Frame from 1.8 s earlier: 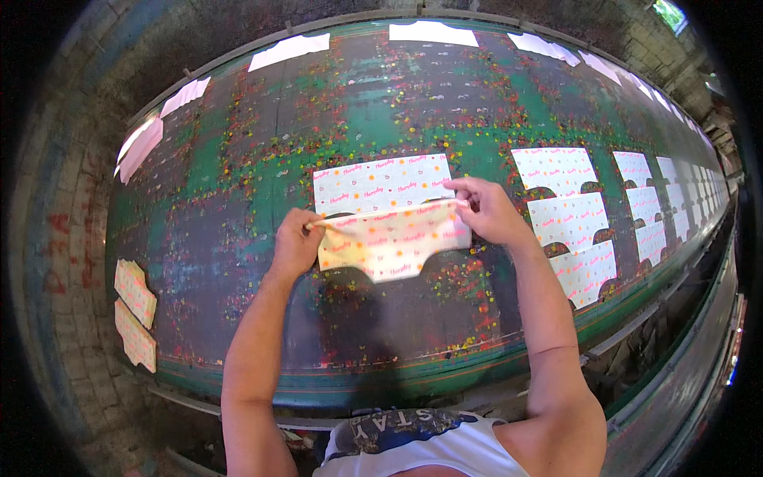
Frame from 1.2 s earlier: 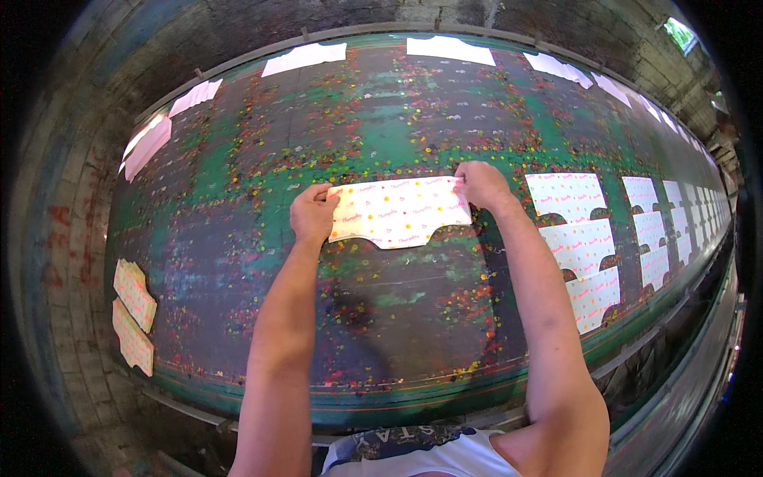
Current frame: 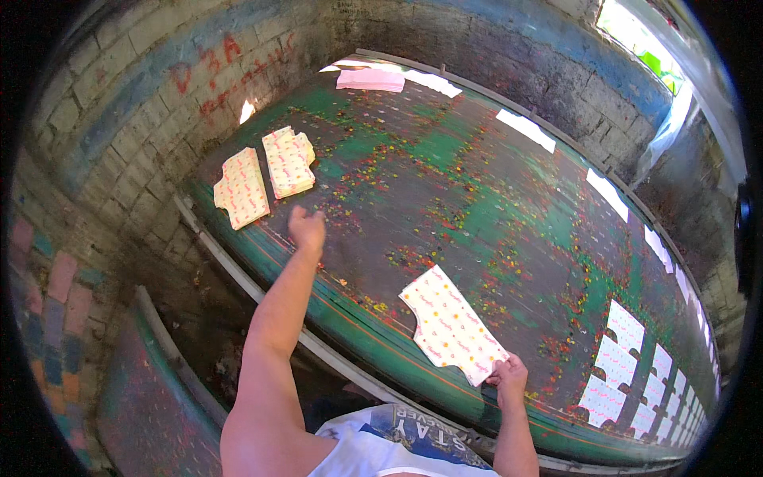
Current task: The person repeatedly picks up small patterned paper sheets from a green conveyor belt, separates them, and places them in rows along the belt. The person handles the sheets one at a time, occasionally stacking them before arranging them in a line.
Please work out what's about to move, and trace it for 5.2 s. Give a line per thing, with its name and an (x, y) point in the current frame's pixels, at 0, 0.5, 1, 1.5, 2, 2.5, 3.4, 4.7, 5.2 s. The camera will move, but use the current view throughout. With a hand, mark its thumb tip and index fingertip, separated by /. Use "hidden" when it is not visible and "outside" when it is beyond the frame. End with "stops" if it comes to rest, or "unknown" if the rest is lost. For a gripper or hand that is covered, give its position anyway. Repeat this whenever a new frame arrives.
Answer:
thin bunch of printed fabric cutouts: (451, 327) (476, 335) (476, 335) (476, 335) (476, 335) (476, 335) hidden hidden hidden
thick stack of printed fabric cutouts: (288, 162) (288, 159) (302, 150) (486, 258) (479, 390) (461, 334) (508, 356) (498, 359) (498, 359)
left hand: (321, 216)/(309, 211) (293, 172)/(285, 186) (318, 150)/(307, 150) (475, 229)/(472, 220) (462, 376)/(471, 352) (359, 296)/(387, 301) (477, 316)/(480, 306) (248, 222)/(236, 222) (250, 208)/(240, 215)
right hand: (497, 362)/(499, 351) (507, 360)/(508, 352) (493, 359)/(496, 360) (524, 374)/(527, 371) (474, 400)/(501, 354) (494, 382)/(494, 367) (535, 389)/(539, 377) (543, 401)/(551, 395) (519, 405)/(532, 396)

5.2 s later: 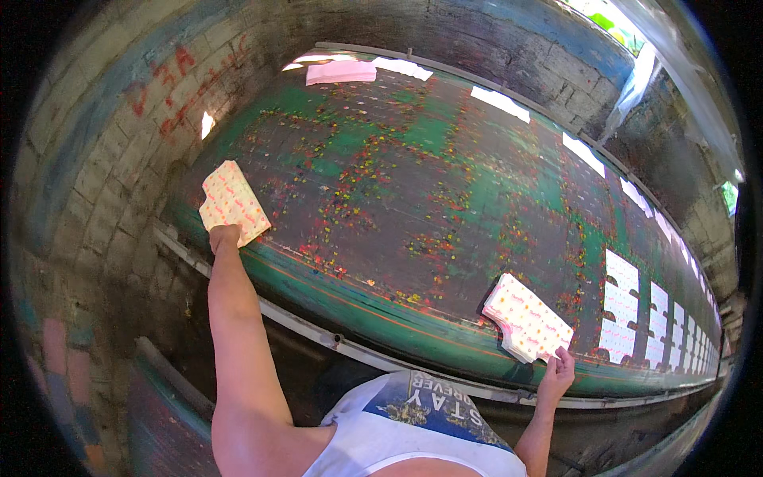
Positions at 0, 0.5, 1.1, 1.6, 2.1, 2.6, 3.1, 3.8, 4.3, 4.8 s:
thick stack of printed fabric cutouts: (527, 320) (527, 320) (527, 320) (527, 320) (522, 324) (521, 324) (557, 336) (658, 363) (668, 377) (672, 370)
yellowish stack of printed fabric cutouts: (232, 204) (231, 194) (336, 232) (438, 317) (488, 349) (464, 331) (535, 362) (609, 367) (588, 352) (633, 368)
left hand: (240, 226)/(229, 235) (235, 203)/(232, 206) (306, 221)/(308, 216) (384, 299)/(379, 286) (433, 332)/(420, 314) (425, 322)/(404, 299) (490, 349)/(467, 325) (576, 357)/(567, 339) (556, 339)/(538, 326) (608, 358)/(598, 346)
right hand: (552, 359)/(561, 348) (555, 362)/(562, 353) (557, 337)/(568, 326) (545, 332)/(545, 326) (543, 340)/(546, 328) (542, 333)/(538, 321) (567, 335)/(574, 315) (656, 364)/(662, 354) (671, 380)/(673, 376) (676, 375)/(677, 370)

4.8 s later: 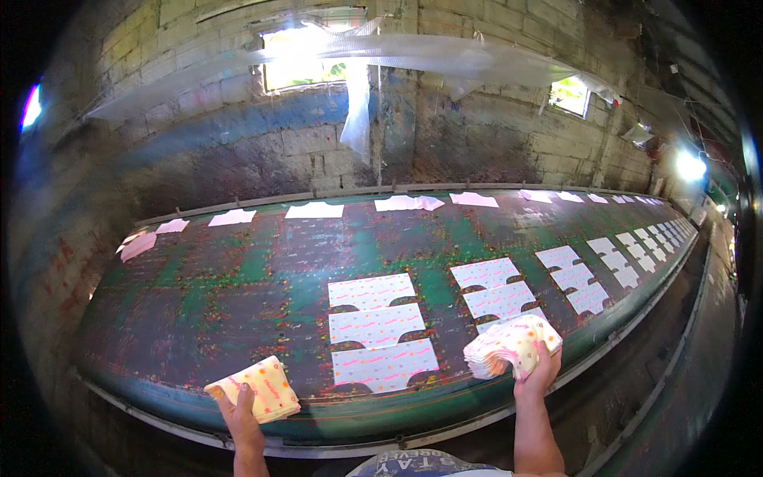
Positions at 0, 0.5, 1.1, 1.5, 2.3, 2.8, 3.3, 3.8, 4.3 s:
thick stack of printed fabric cutouts: (513, 346) (567, 336) (589, 326) (606, 307) (624, 288) (641, 284) (614, 267) (611, 279) (611, 279)
yellowish stack of printed fabric cutouts: (255, 390) (330, 397) (363, 379) (442, 362) (475, 359) (497, 355) (573, 290) (593, 312) (586, 326)
left hand: (242, 386)/(238, 379) (303, 397)/(297, 387) (349, 377)/(346, 370) (432, 361)/(424, 355) (465, 360)/(455, 354) (491, 355)/(479, 354) (570, 283)/(564, 283) (587, 323)/(581, 326) (537, 358)/(526, 350)
right hand: (543, 341)/(549, 331) (579, 334)/(582, 327) (603, 326)/(606, 318) (620, 307)/(619, 301) (639, 286)/(637, 279) (651, 278)/(651, 276) (623, 280)/(623, 278) (635, 310)/(636, 312) (610, 299)/(607, 295)

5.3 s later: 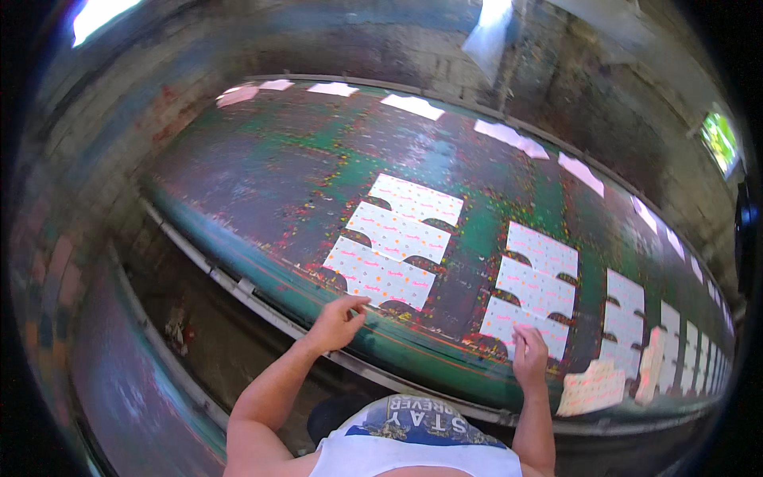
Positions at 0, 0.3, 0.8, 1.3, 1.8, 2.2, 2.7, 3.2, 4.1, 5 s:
white printed fabric cutout: (415, 199) (415, 199) (415, 199) (417, 209) (350, 246) (391, 251) (399, 245) (376, 229) (377, 284) (357, 293)
left hand: (363, 317)/(368, 301) (310, 257)/(309, 241) (305, 237)/(298, 219) (303, 238)/(296, 219) (341, 226)/(349, 211) (355, 222)/(356, 222) (363, 216)/(362, 209) (364, 214)/(367, 207) (338, 253)/(341, 246) (342, 239)/(348, 236)
right hand: (521, 338)/(518, 330) (453, 308)/(455, 308) (457, 226)/(460, 228) (463, 211)/(469, 212) (368, 273)/(372, 273) (448, 248)/(447, 250) (451, 245)/(453, 245) (389, 255)/(393, 254) (434, 286)/(438, 287) (379, 318)/(384, 318)

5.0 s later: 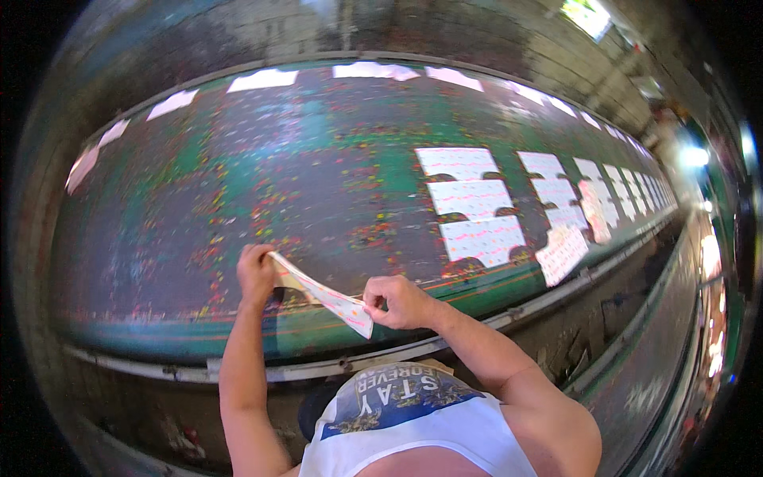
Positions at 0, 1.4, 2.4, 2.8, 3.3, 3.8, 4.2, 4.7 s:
white printed fabric cutout: (324, 298) (472, 247) (476, 226) (457, 209) (458, 210) (468, 192) (445, 175) (440, 171)
left hand: (270, 254)/(274, 247) (427, 237)/(420, 230) (428, 213)/(428, 213) (410, 201)/(406, 199) (411, 197)/(406, 193) (416, 181)/(417, 180) (400, 162)/(396, 159) (403, 162)/(400, 155)
right hand: (368, 309)/(373, 305) (505, 229)/(509, 229) (515, 207)/(514, 208) (486, 187)/(486, 187) (490, 198)/(491, 196) (500, 174)/(497, 174) (475, 156)/(475, 156) (476, 176)/(477, 175)

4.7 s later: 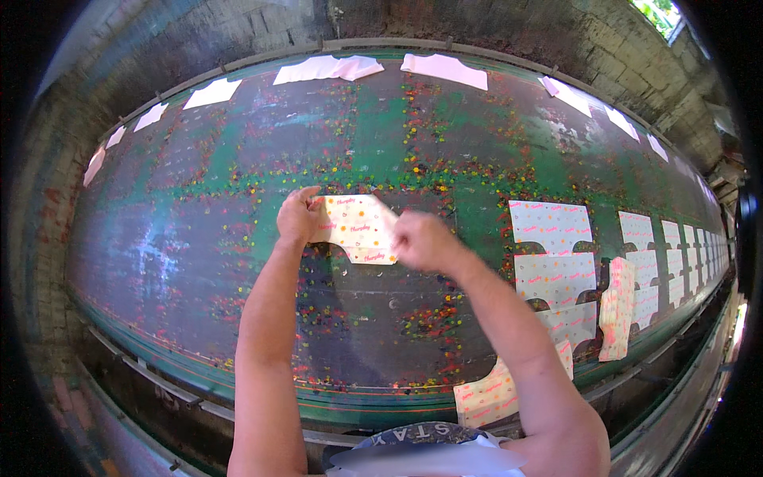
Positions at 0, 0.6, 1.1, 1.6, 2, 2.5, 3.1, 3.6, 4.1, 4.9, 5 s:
white printed fabric cutout: (355, 227) (346, 351) (360, 445) (509, 388) (544, 331) (538, 329) (547, 327) (563, 331) (543, 279) stops
left hand: (316, 205)/(316, 194) (294, 328)/(288, 325) (351, 473)/(343, 466) (471, 384)/(465, 375) (512, 321)/(508, 316) (498, 319)/(495, 308) (509, 312)/(508, 298) (516, 309)/(518, 302) (502, 268)/(496, 262) (490, 263)/(485, 252) (490, 263)/(485, 250)
right hand: (400, 246)/(404, 243) (420, 358)/(415, 338) (389, 429)/(398, 411) (575, 360)/(574, 356) (585, 315)/(583, 308) (581, 310)/(582, 302) (585, 323)/(590, 320) (601, 327)/(601, 322) (577, 261)/(577, 258) (580, 259)/(581, 256) (579, 264)/(581, 262)

